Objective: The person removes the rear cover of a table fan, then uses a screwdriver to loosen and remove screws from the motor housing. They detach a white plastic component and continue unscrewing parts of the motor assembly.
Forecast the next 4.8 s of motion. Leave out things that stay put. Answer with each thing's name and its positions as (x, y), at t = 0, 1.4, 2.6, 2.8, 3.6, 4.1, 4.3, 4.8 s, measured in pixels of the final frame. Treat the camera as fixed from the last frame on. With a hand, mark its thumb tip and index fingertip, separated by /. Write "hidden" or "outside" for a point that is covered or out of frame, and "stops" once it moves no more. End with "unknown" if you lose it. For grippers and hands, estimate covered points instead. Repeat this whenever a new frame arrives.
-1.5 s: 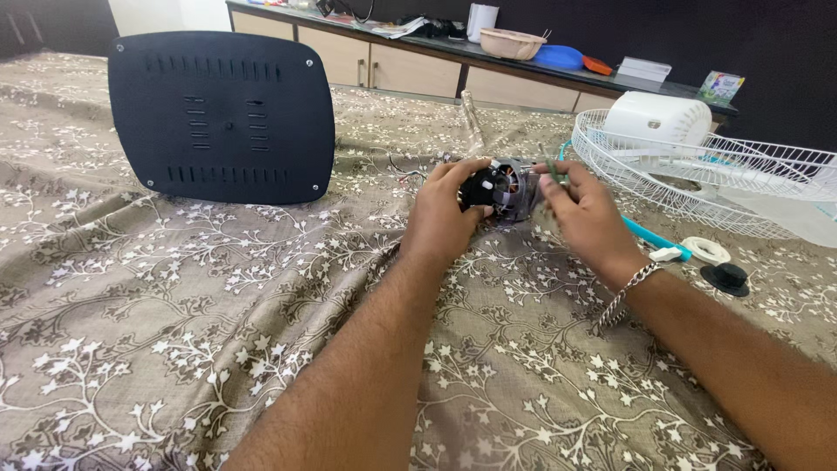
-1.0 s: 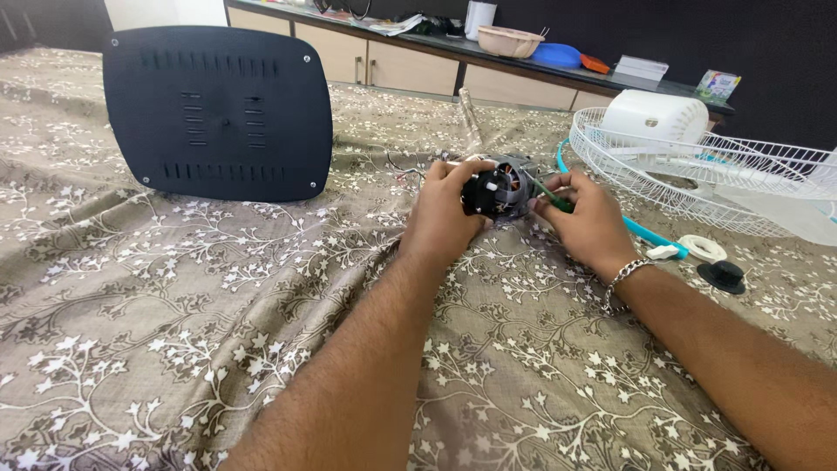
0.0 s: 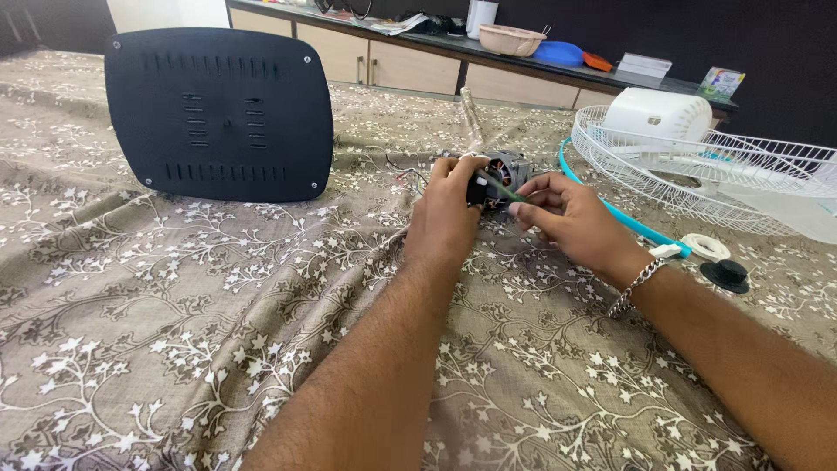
green-handled screwdriver: (507, 192) (521, 216) stops
right hand: (517, 210)/(516, 199) (502, 226)/(512, 212) (509, 236)/(506, 213) (509, 237)/(508, 216) (508, 232)/(517, 221) (509, 232)/(525, 220) (507, 221)/(517, 226) (509, 224)/(528, 221)

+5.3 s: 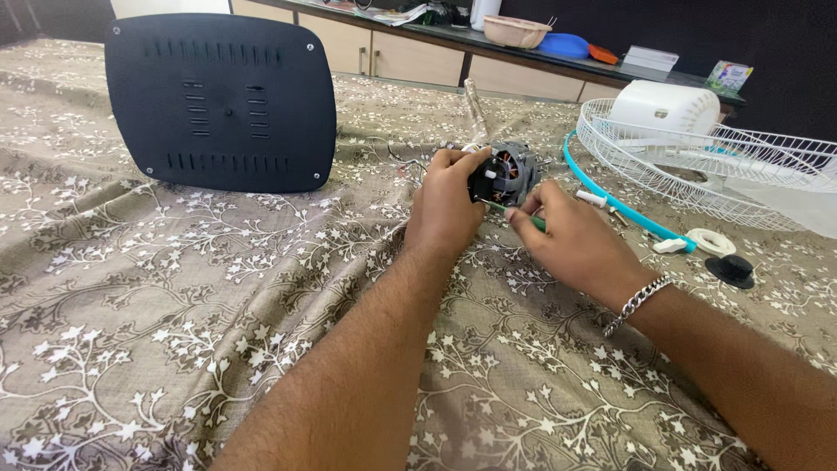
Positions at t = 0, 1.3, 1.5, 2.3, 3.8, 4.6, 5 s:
green-handled screwdriver: (524, 216) (523, 216) (526, 214) (527, 211) (514, 216) (514, 220) (535, 185)
right hand: (510, 217)/(532, 219) (508, 214)/(515, 221) (514, 216)/(521, 215) (511, 217)/(521, 212) (508, 215)/(512, 234) (512, 206)/(504, 231) (542, 181)/(540, 207)

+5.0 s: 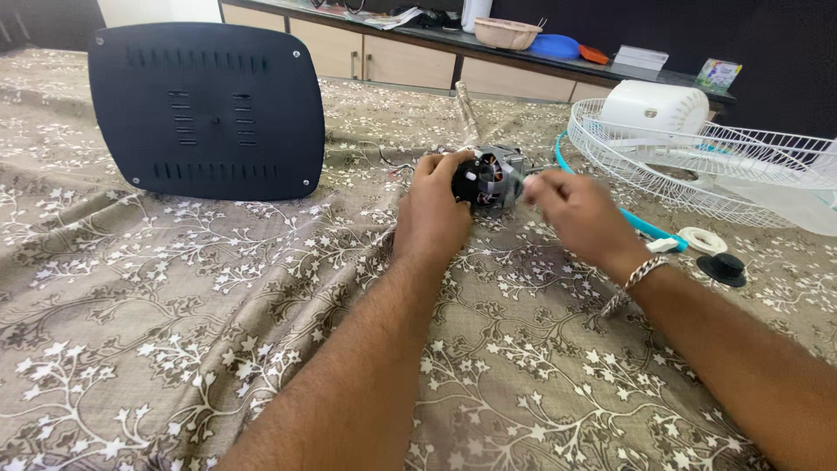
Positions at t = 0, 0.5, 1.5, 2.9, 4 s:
grey and black fan motor: (488, 178) (484, 174) (482, 178) (495, 179) (512, 178)
green-handled screwdriver: (526, 187) (616, 156) (544, 223) hidden hidden
left hand: (463, 213)/(469, 155) (478, 196)/(451, 152) (455, 196)/(434, 164) (439, 204)/(412, 167) (471, 208)/(460, 147)
right hand: (533, 183)/(532, 209) (619, 159)/(611, 160) (539, 198)/(549, 188) (487, 222)/(511, 175) (513, 196)/(542, 162)

